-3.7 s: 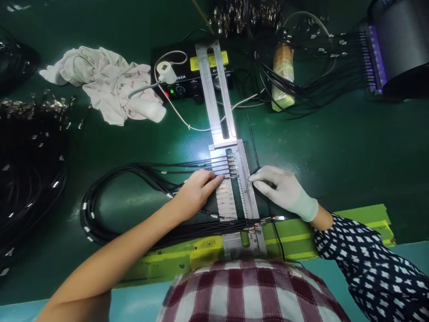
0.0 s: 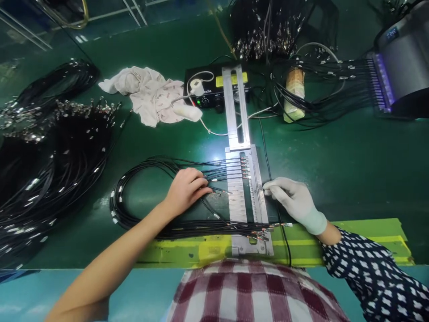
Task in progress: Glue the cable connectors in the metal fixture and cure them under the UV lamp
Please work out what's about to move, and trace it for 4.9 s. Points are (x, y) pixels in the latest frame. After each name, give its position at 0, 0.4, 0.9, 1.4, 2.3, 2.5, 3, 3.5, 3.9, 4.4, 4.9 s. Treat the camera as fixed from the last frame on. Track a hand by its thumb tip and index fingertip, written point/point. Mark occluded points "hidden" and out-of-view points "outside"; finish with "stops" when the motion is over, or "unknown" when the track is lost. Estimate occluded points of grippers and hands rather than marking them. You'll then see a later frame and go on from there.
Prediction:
looped bunch of black cables with connectors: (154, 176) (152, 177) (151, 176) (153, 174) (163, 171) (160, 174) (156, 178) (151, 177) (144, 180) (140, 184) (140, 183)
left hand: (210, 190)/(206, 185) (218, 195)/(210, 193) (207, 190)/(208, 182) (227, 184)/(228, 186) (221, 190)/(232, 181) (219, 192)/(230, 184) (204, 193)/(205, 193) (194, 188)/(197, 186) (208, 196)/(212, 194) (212, 199)/(218, 198) (198, 197)/(197, 194)
right hand: (270, 187)/(263, 190) (233, 200)/(236, 193) (231, 190)/(233, 191) (263, 178)/(259, 172) (263, 177)/(259, 173) (264, 178)/(260, 174) (265, 181)/(261, 179) (264, 180)/(261, 180) (247, 205)/(249, 190) (221, 199)/(227, 195) (221, 201)/(226, 203)

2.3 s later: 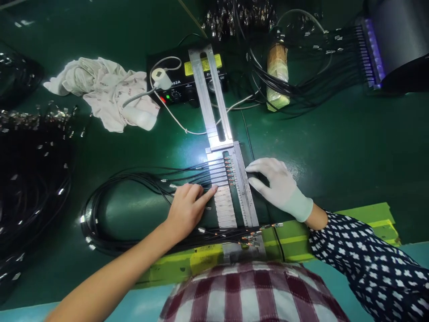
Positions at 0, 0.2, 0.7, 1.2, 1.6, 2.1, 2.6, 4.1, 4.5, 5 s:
looped bunch of black cables with connectors: (131, 188) (128, 192) (124, 197) (121, 194) (109, 202) (107, 206) (108, 204) (130, 193) (134, 190) (119, 206)
left hand: (206, 195)/(217, 185) (203, 199)/(215, 188) (186, 203)/(189, 202) (177, 197)/(179, 194) (190, 207)/(195, 204) (196, 210)/(202, 206) (181, 208)/(181, 204) (213, 196)/(225, 189) (210, 201)/(223, 190) (210, 200)/(221, 192)
right hand: (250, 177)/(246, 172) (251, 177)/(247, 173) (253, 181)/(248, 179) (252, 180)/(249, 179) (234, 213)/(235, 196) (206, 207)/(213, 202) (207, 209)/(214, 209) (255, 173)/(249, 167) stops

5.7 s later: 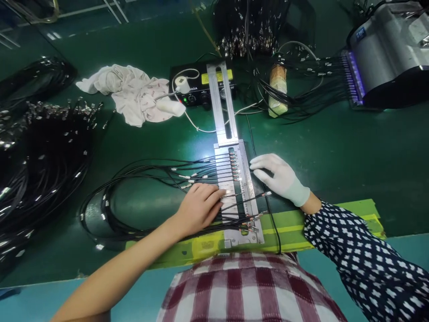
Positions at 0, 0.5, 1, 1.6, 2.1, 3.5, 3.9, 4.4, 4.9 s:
slotted metal fixture: (229, 152) (229, 152) (229, 152) (229, 152) (229, 152) (233, 157) (234, 146) (232, 142) (232, 142)
looped bunch of black cables with connectors: (137, 182) (140, 179) (140, 178) (144, 176) (146, 175) (120, 186) (120, 186) (128, 188) (129, 174)
left hand: (221, 201)/(223, 193) (189, 199)/(192, 195) (208, 198)/(217, 191) (207, 194)/(223, 185) (209, 191)/(224, 183) (226, 143)/(220, 145) (224, 139)/(222, 136) (189, 217)/(181, 214) (163, 206)/(166, 206)
right hand: (255, 171)/(250, 170) (244, 192)/(246, 196) (257, 170)/(251, 172) (256, 171)/(250, 174) (255, 171)/(250, 173) (244, 166)/(241, 157) (247, 159)/(243, 151) (255, 205)/(248, 199) (244, 210)/(239, 207)

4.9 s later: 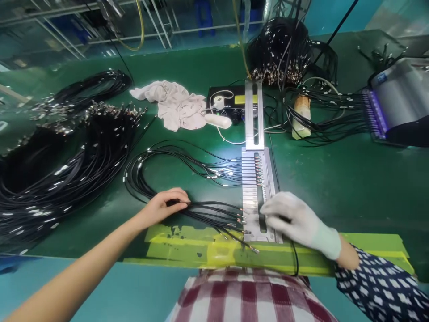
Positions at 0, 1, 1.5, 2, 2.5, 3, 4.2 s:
looped bunch of black cables with connectors: (161, 170) (180, 159) (183, 156) (176, 164) (180, 161) (185, 160) (175, 167)
left hand: (188, 204)/(188, 205) (246, 188)/(247, 190) (241, 192)/(253, 188) (229, 210)/(231, 209) (245, 194)/(252, 193) (245, 196)/(254, 193) (223, 218)/(229, 213)
right hand: (267, 221)/(261, 217) (279, 181)/(273, 182) (278, 180)/(272, 182) (281, 191)/(274, 191) stops

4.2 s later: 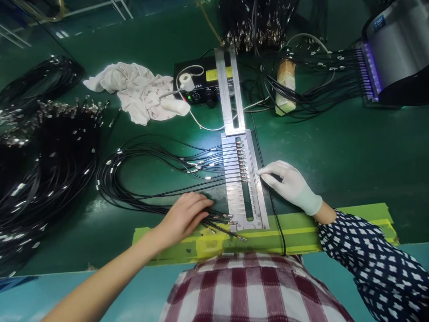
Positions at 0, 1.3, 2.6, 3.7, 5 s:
looped bunch of black cables with connectors: (144, 167) (158, 158) (151, 165) (155, 165) (163, 163)
left hand: (207, 213)/(213, 207) (226, 191)/(236, 186) (215, 196)/(220, 195) (218, 200)/(230, 188) (230, 202)/(241, 194)
right hand: (263, 175)/(257, 175) (263, 175)/(258, 176) (265, 180)/(259, 181) (266, 183)/(260, 183) (265, 185)/(261, 186)

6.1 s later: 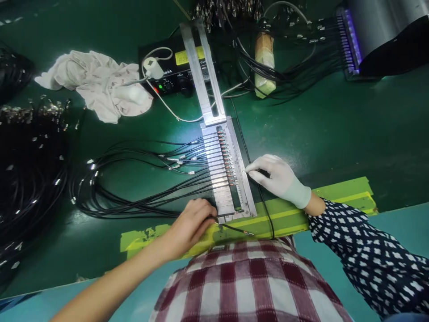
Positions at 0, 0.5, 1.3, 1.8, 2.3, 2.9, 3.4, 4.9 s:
left hand: (212, 220)/(216, 219) (204, 201)/(215, 193) (205, 211)/(215, 200) (191, 215)/(197, 214) (221, 200)/(226, 196) (217, 205)/(230, 193) (215, 222)/(220, 212) (202, 212)/(217, 200)

